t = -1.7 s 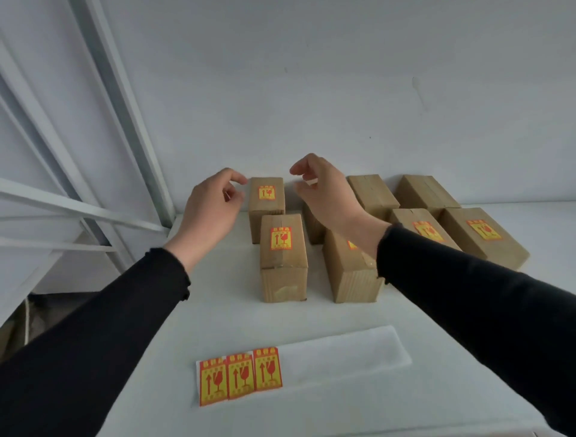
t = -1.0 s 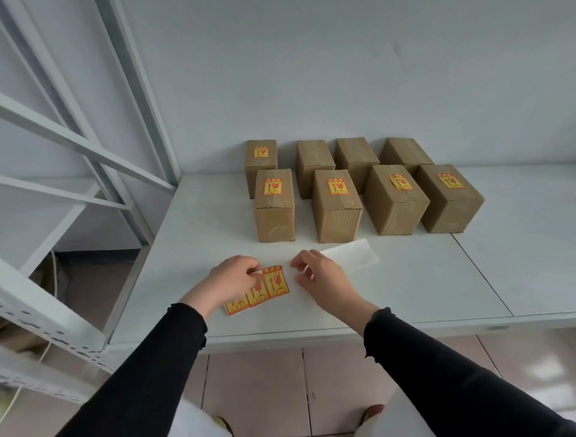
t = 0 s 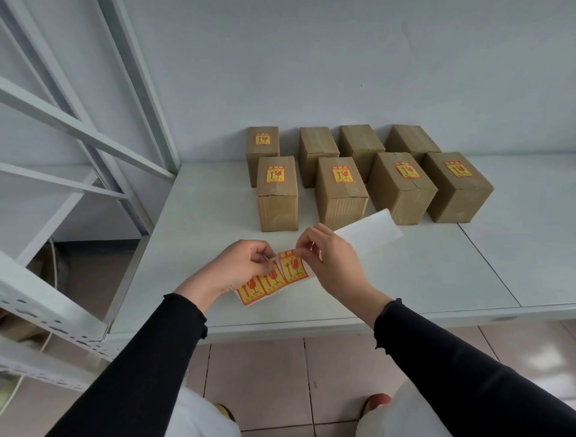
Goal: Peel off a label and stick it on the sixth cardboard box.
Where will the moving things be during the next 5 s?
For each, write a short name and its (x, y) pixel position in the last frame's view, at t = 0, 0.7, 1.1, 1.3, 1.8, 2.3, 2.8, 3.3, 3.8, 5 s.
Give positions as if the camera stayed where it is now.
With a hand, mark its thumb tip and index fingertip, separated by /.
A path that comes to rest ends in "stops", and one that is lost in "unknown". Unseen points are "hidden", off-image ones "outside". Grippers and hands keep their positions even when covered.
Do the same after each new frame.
white label backing strip: (320, 256) (307, 273) stops
red and yellow fragile label: (292, 266) (310, 213) (329, 155) (331, 115) (321, 128) (320, 137) stops
red and yellow fragile label: (272, 278) (254, 285) stops
red and yellow fragile label: (250, 288) (236, 289) stops
left hand: (273, 267)/(276, 266) (299, 223)/(295, 226) (317, 166)/(315, 170) (321, 126)/(320, 131) (313, 136)/(312, 135) (314, 144)/(312, 140) (314, 146)/(310, 142) (310, 143)/(305, 142) (308, 139)/(312, 133) (276, 154)/(280, 148)
right hand: (296, 247)/(300, 252) (323, 199)/(325, 203) (344, 139)/(345, 145) (348, 95)/(342, 101) (329, 115)/(326, 118) (323, 126)/(325, 129) (323, 128)/(324, 131) (329, 129)/(329, 126) (326, 141)/(327, 131) (330, 148)/(325, 143)

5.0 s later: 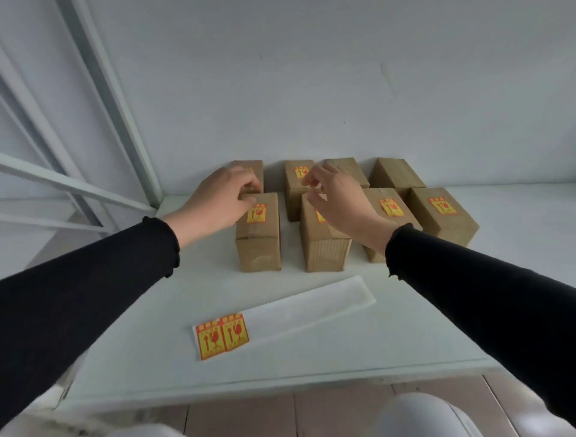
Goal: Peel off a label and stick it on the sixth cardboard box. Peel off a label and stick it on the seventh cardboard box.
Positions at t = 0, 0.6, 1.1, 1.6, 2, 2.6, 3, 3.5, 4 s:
white label backing strip: (284, 317) (299, 307) (305, 294) (318, 303) (300, 306) (336, 305) stops
red and yellow fragile label: (235, 332) (243, 325) (258, 313) (265, 320) (275, 303) (333, 217) (357, 159) (347, 164) (346, 171)
red and yellow fragile label: (211, 339) (216, 344) (231, 334) (237, 340) (228, 328) (227, 335) stops
left hand: (255, 195)/(260, 189) (224, 334)/(220, 319) (237, 321)/(247, 320) (244, 316)/(247, 323) (233, 312)/(232, 316) (333, 228)/(326, 228) (354, 163)/(351, 166) (344, 168)/(339, 165) (344, 174)/(336, 168)
right hand: (311, 189)/(306, 183) (258, 327)/(258, 313) (262, 315)/(264, 302) (270, 309)/(271, 316) (285, 293)/(285, 301) (349, 202)/(350, 208) (370, 141)/(369, 146) (352, 150)/(354, 154) (350, 159)/(353, 162)

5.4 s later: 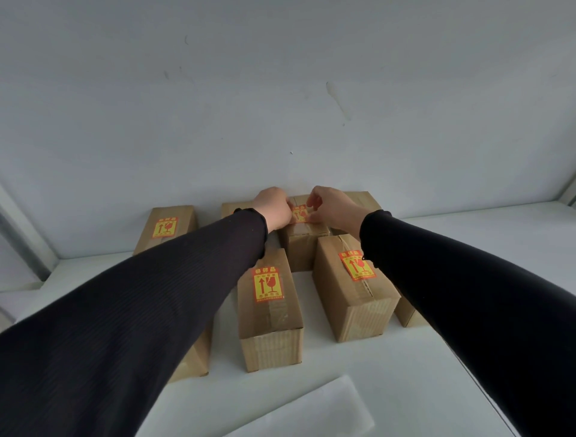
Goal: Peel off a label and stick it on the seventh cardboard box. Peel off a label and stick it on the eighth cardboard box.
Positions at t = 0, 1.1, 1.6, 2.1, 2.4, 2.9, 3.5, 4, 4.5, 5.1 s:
white label backing strip: (292, 425) (292, 425) (292, 425) outside outside (254, 421) outside stops
red and yellow fragile label: outside outside outside outside outside outside outside (329, 291) (385, 183) (373, 205)
left hand: (293, 216)/(291, 208) (223, 235)/(235, 229) outside outside outside outside (124, 422)/(122, 406) (310, 283)/(307, 288) (370, 190)/(364, 194) (364, 212)/(356, 204)
right hand: (308, 214)/(309, 204) (295, 218)/(280, 213) outside outside outside outside (210, 383)/(209, 401) (343, 243)/(346, 262) (390, 166)/(388, 171) (373, 189)/(374, 194)

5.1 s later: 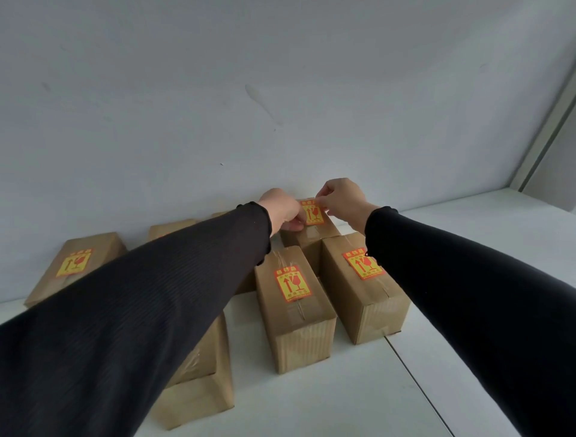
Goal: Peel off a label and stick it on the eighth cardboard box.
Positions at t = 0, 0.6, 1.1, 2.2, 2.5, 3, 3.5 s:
left hand: (308, 220)/(300, 212) (307, 222)/(300, 216) (305, 218)/(297, 213) (301, 220)/(297, 212) (300, 218)/(297, 208) (259, 207)/(263, 190) (39, 336)/(76, 249)
right hand: (316, 195)/(317, 200) (312, 200)/(313, 204) (316, 204)/(317, 203) (317, 216)/(315, 205) (318, 211)/(312, 207) (333, 200)/(322, 196) (248, 287)/(216, 273)

